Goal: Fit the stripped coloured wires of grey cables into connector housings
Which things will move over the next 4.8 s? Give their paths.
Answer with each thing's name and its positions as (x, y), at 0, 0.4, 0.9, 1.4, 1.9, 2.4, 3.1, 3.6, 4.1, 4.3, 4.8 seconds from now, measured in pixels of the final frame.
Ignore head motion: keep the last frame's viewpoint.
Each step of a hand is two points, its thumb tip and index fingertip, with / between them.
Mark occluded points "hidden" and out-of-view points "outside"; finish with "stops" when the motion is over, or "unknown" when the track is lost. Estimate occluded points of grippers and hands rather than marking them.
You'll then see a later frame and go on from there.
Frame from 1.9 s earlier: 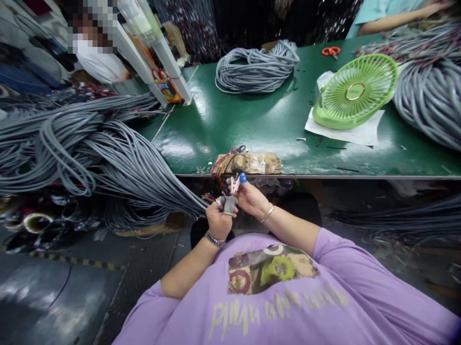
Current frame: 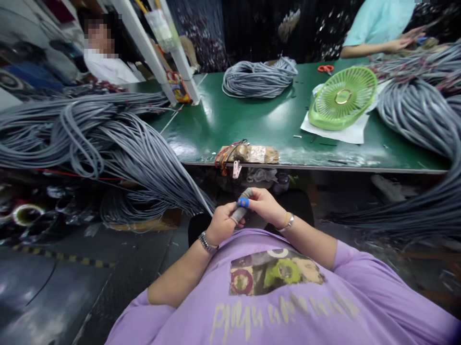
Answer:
grey cable with stripped coloured wires: (234, 209) (228, 201) (228, 199) (229, 201) (221, 195) (226, 195) (219, 195) (226, 199) (224, 198) (220, 196) (220, 196)
left hand: (246, 210)/(245, 215) (237, 199)/(238, 205) (239, 202)/(235, 205) (240, 203)/(239, 209) (229, 193)/(231, 198) (233, 196)/(233, 203) (226, 194)/(227, 198) (233, 199)/(234, 206) (230, 197)/(232, 205) (227, 195)/(229, 201) (226, 195)/(228, 199)
right hand: (239, 203)/(243, 203) (241, 195)/(245, 199) (231, 199)/(237, 198) (234, 196)/(236, 198) (234, 190)/(238, 193) (229, 190)/(234, 191) (242, 183)/(241, 187) (232, 193)/(236, 194) (231, 192)/(234, 193) (232, 191)/(235, 194) (232, 196)/(236, 197)

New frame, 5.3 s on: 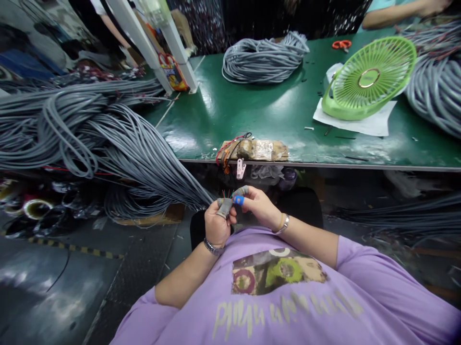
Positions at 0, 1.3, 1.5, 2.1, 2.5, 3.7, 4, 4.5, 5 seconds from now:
grey cable with stripped coloured wires: (222, 202) (229, 202) (228, 202) (230, 188) (232, 187) (231, 189) (231, 191) (230, 189) (231, 187)
left hand: (229, 200)/(231, 206) (236, 202)/(236, 211) (236, 202)/(235, 210) (240, 186)/(237, 195) (241, 183)/(239, 191) (240, 185)/(237, 191) (240, 188)/(237, 195) (237, 185)/(235, 193) (239, 184)/(237, 189)
right hand: (234, 199)/(236, 197) (234, 193)/(238, 195) (239, 186)/(241, 190) (246, 160)/(239, 174) (246, 154)/(236, 168) (246, 154)/(237, 167) (251, 155)/(236, 168) (246, 157)/(236, 167) (245, 155)/(237, 167)

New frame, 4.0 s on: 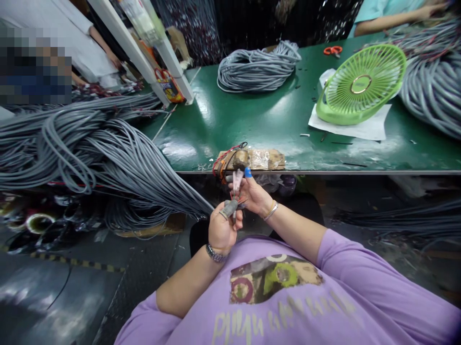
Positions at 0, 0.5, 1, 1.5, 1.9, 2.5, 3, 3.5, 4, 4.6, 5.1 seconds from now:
grey cable with stripped coloured wires: (227, 205) (226, 203) (227, 201) (224, 204) (225, 201) (225, 205) (210, 211) (152, 194) (184, 200) (226, 215) (231, 213)
left hand: (236, 202)/(234, 208) (233, 199)/(232, 206) (235, 197)/(234, 202) (232, 202)/(232, 208) (232, 197)/(232, 202) (233, 201)/(233, 205) (214, 204)/(218, 210) (141, 182)/(145, 182) (181, 192)/(193, 197) (235, 215)/(236, 222) (241, 212)/(241, 217)
right hand: (247, 166)/(232, 180) (241, 168)/(232, 179) (240, 166)/(233, 179) (242, 168)/(231, 179) (241, 166)/(231, 178) (243, 165)/(234, 178) (240, 196)/(238, 202) (224, 228)/(224, 231) (230, 225)/(222, 220) (234, 209)/(235, 210) (241, 209)/(241, 205)

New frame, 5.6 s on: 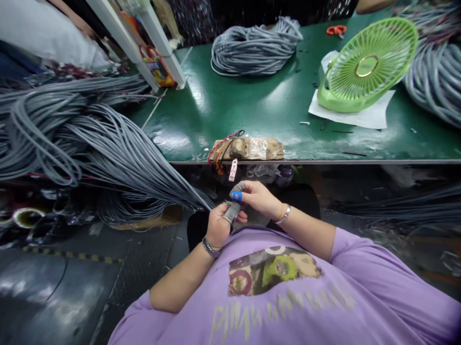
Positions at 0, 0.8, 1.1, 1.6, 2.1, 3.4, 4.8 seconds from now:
grey cable with stripped coloured wires: (228, 205) (219, 199) (222, 194) (225, 189) stops
left hand: (239, 206)/(242, 212) (226, 195)/(229, 200) (229, 192)/(232, 198) (233, 187)/(234, 194) (236, 189)/(236, 196) (231, 190)/(234, 194) (232, 192)/(233, 197)
right hand: (233, 195)/(236, 197) (233, 199)/(240, 198) (240, 167)/(234, 181) (238, 158)/(228, 173) (242, 154)/(228, 172) (245, 154)/(228, 169) (242, 157)/(230, 169)

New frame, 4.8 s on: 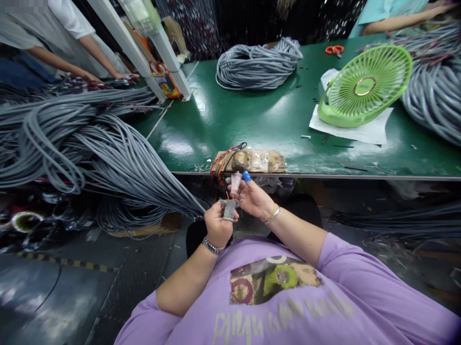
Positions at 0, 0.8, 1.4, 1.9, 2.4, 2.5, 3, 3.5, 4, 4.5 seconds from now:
grey cable with stripped coloured wires: (225, 203) (229, 212) (231, 213) (229, 212) (230, 213) (230, 213) (226, 210) (227, 202) (229, 205) (226, 201)
left hand: (234, 205)/(234, 210) (237, 212)/(238, 216) (237, 211)/(241, 219) (234, 211)/(236, 217) (239, 214)/(239, 220) (240, 215)/(240, 220) (230, 208)/(233, 214) (235, 199)/(236, 205) (236, 202)/(237, 208) (233, 198)/(233, 203)
right hand: (244, 170)/(232, 181) (244, 201)/(241, 204) (241, 207)/(238, 208) (241, 202)/(237, 205) (234, 208)/(239, 208) (234, 209)/(240, 209) (240, 199)/(242, 203) (241, 170)/(229, 183) (246, 168)/(231, 183) (240, 169)/(231, 181)

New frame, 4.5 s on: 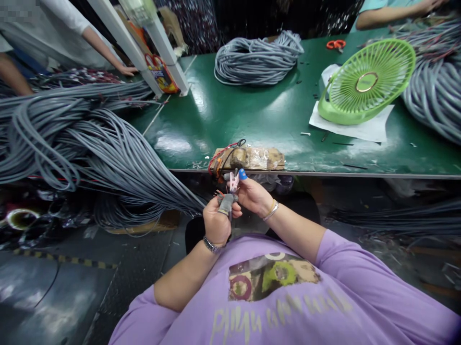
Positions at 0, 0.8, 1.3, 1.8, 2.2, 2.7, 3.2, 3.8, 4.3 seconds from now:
grey cable with stripped coloured wires: (224, 199) (222, 201) (225, 199) (223, 205) (228, 209) (225, 208) (227, 201) (228, 200) (220, 201)
left hand: (231, 196)/(232, 201) (227, 200)/(229, 203) (230, 199)/(231, 201) (228, 205)/(231, 209) (237, 210)/(237, 218) (231, 207)/(234, 216) (234, 199)/(236, 204) (234, 198)/(235, 203) (225, 200)/(222, 201)
right hand: (239, 166)/(230, 179) (239, 171)/(231, 181) (239, 166)/(230, 178) (237, 193)/(233, 197) (234, 203)/(234, 204) (235, 203)/(237, 203) (241, 174)/(236, 186) (240, 167)/(229, 180) (237, 169)/(228, 181)

